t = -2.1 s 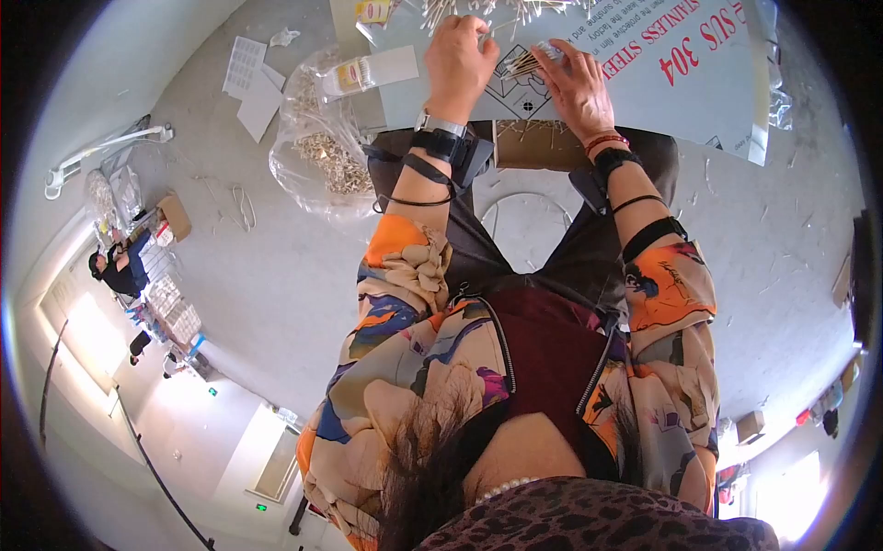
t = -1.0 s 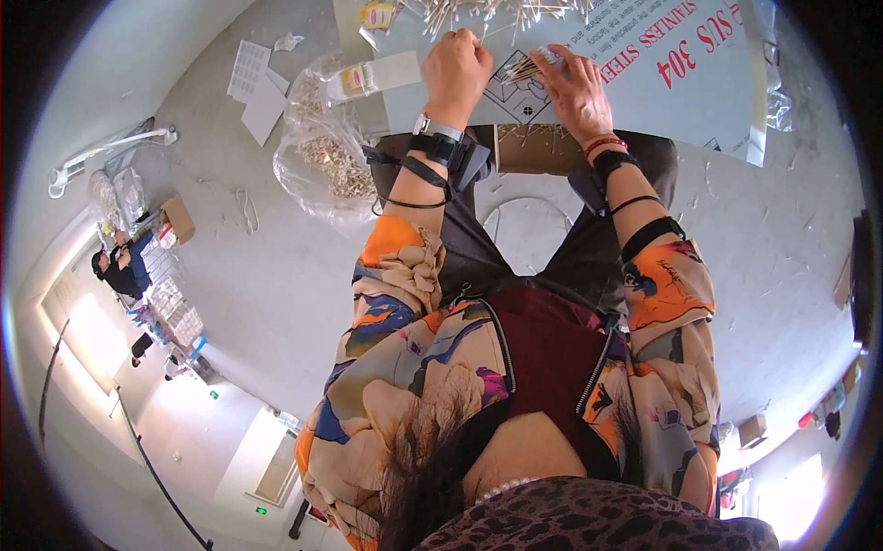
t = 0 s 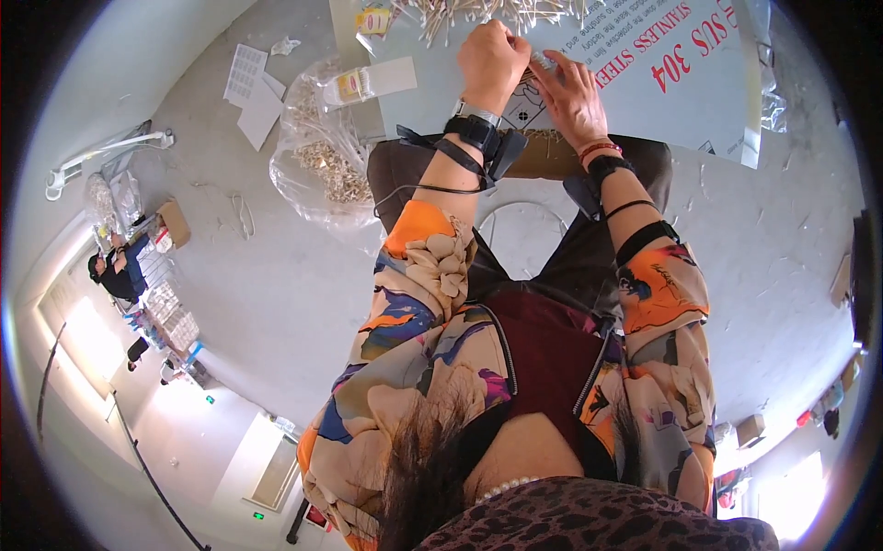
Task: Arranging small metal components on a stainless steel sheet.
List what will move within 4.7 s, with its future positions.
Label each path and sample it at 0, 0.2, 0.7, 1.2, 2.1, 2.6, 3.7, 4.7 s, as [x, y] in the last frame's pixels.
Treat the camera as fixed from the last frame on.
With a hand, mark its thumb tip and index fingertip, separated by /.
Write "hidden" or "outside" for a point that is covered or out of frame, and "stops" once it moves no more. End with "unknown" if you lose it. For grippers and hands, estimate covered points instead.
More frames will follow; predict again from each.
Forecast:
left hand: [522, 39]/[507, 38] [518, 39]/[507, 41] [477, 46]/[467, 45] [487, 26]/[478, 23] [497, 60]/[487, 48] [515, 70]/[507, 67] [509, 70]/[504, 64] [542, 87]/[504, 45]
right hand: [538, 82]/[526, 58] [539, 82]/[527, 58] [538, 81]/[527, 57] [538, 83]/[526, 56] [540, 78]/[534, 53] [538, 81]/[528, 55] [537, 79]/[534, 52] [554, 78]/[546, 44]

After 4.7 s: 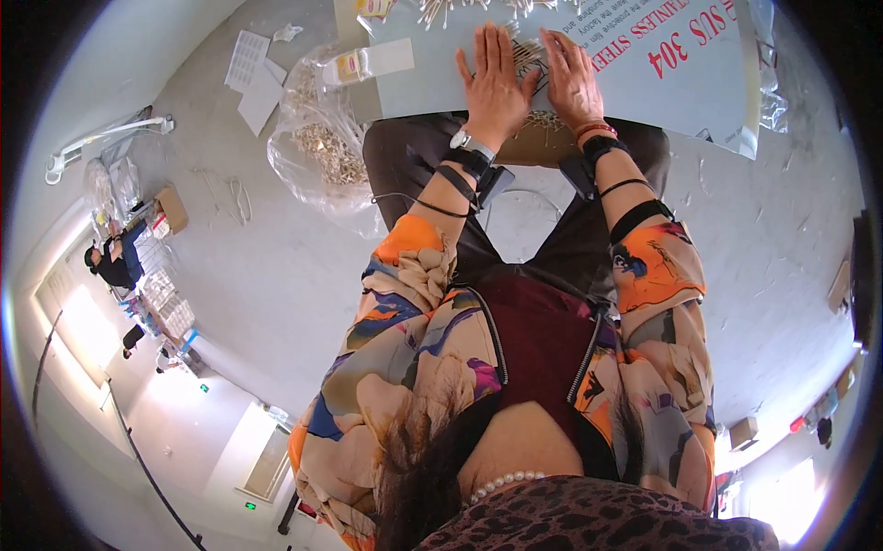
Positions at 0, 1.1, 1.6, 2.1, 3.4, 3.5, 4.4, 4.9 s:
bundle of wooden cotton swabs: [527, 58] [528, 53] [533, 64] [534, 54] [512, 55] stops
left hand: [538, 72]/[501, 30] [542, 71]/[503, 32] [536, 90]/[525, 45] [535, 71]/[519, 32] [510, 76]/[479, 35] [508, 76]/[480, 35] [504, 74]/[483, 32] [510, 71]/[505, 33]

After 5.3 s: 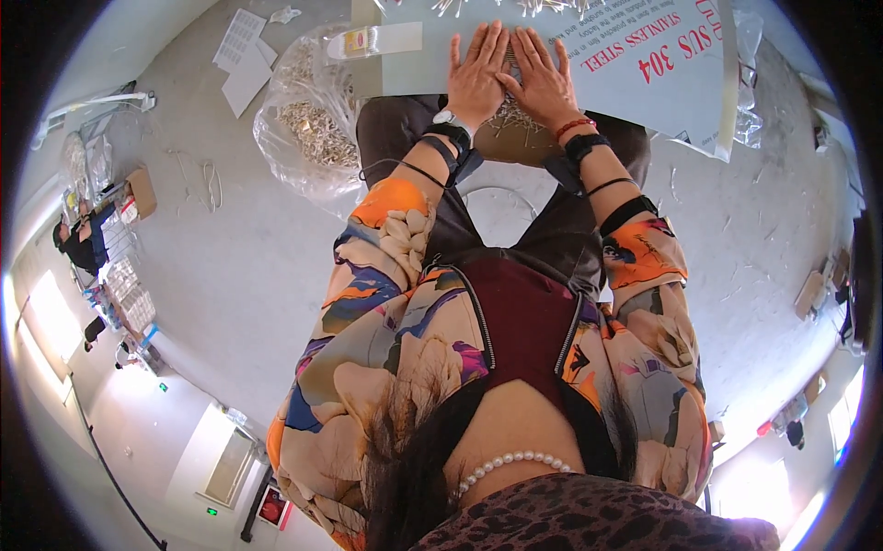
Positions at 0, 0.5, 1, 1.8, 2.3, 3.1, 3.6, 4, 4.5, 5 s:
bundle of wooden cotton swabs: [509, 59] hidden hidden [405, 38] [402, 39] [383, 40] [392, 40] [392, 41] [382, 41] [385, 39]
left hand: [510, 64]/[508, 32] [511, 65]/[509, 33] [508, 67]/[508, 32] [378, 58]/[353, 32] [386, 54]/[368, 26] [387, 56]/[367, 27] [395, 57]/[369, 27] stops
right hand: [495, 74]/[509, 32] [482, 84]/[509, 35] [489, 77]/[512, 35] [408, 66]/[431, 25] [402, 68]/[424, 26] [388, 63]/[395, 28] [401, 61]/[416, 19] [399, 61]/[414, 21] [390, 62]/[397, 26] [396, 61]/[396, 27]

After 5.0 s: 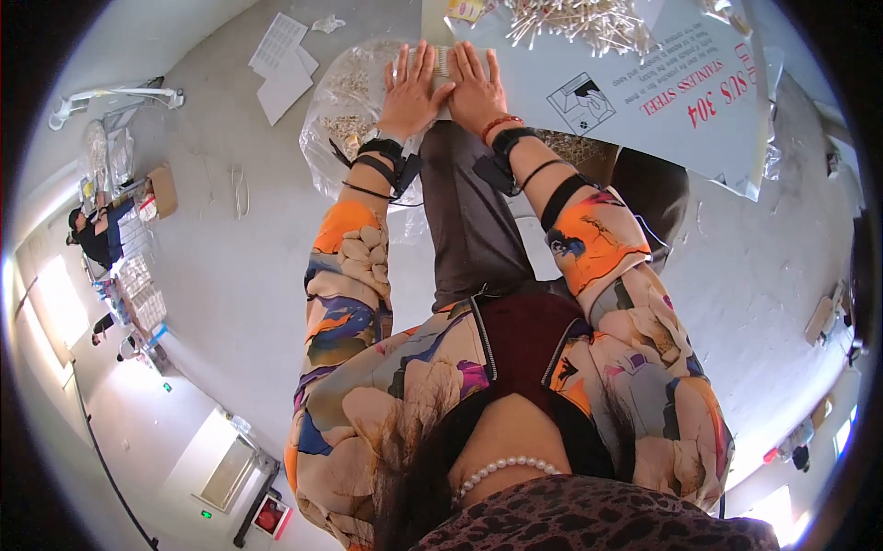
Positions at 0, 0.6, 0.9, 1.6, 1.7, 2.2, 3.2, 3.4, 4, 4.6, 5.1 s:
left hand: [450, 87]/[429, 49] [520, 47]/[505, 18] [543, 80]/[520, 43] [554, 91]/[550, 51] [549, 92]/[546, 56] [554, 92]/[551, 74] [552, 94]/[551, 89] [559, 93]/[557, 88] [555, 69]/[553, 64] [557, 69]/[555, 64] [560, 85]/[557, 81]
right hand: [452, 85]/[454, 51] [589, 99]/[591, 73] [591, 97]/[596, 72] [592, 104]/[599, 72] [593, 104]/[598, 72] [588, 102]/[594, 76] [594, 114]/[594, 105] [589, 111]/[589, 103] [584, 103]/[584, 96] stops

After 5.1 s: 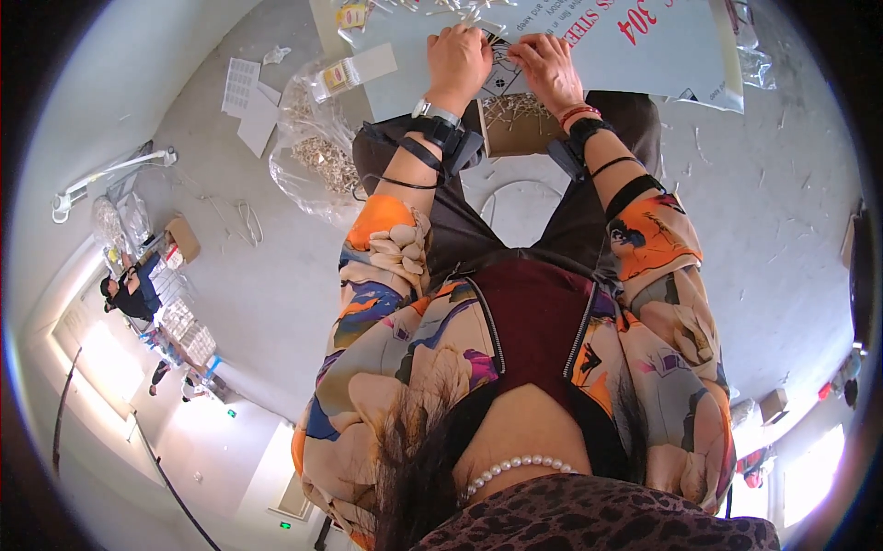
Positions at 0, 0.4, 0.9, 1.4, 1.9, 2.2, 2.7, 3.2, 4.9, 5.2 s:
left hand: [487, 46]/[483, 43] [486, 56]/[482, 52] [481, 47]/[475, 41] [463, 39]/[457, 35] [467, 39]/[463, 36] [489, 50]/[483, 48] [467, 40]/[458, 38] [491, 50]/[484, 46] [447, 13]/[436, 18] [459, 39]/[452, 36]
right hand: [513, 57]/[512, 48] [512, 56]/[508, 37] [511, 55]/[508, 27] [513, 56]/[510, 44] [514, 58]/[511, 47] [512, 55]/[508, 41] [514, 57]/[506, 41] [523, 57]/[502, 37] [531, 64]/[503, 41] [532, 62]/[502, 41]

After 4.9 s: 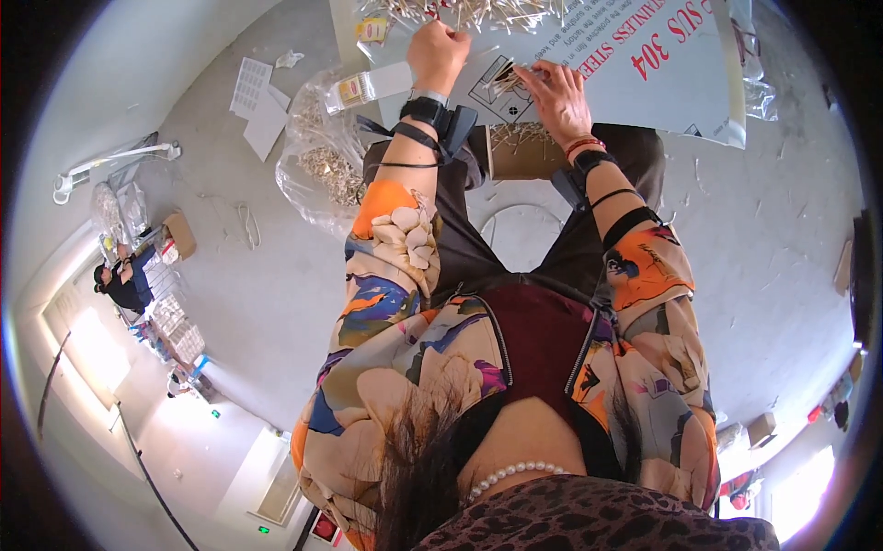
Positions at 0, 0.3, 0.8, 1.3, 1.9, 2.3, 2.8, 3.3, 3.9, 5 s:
left hand: [464, 34]/[453, 37] [474, 60]/[467, 57] [475, 27]/[454, 19] [450, 45]/[445, 44] [475, 60]/[471, 57] [488, 33]/[484, 31] [484, 53]/[477, 45] [493, 71]/[484, 60] [494, 75]/[487, 72] [495, 75]/[488, 73]
right hand: [541, 90]/[516, 66] [542, 89]/[515, 65] [535, 87]/[515, 66] [542, 89]/[515, 65] [538, 87]/[514, 63] [539, 89]/[516, 65] [538, 88]/[513, 64] [525, 78]/[523, 52] unknown

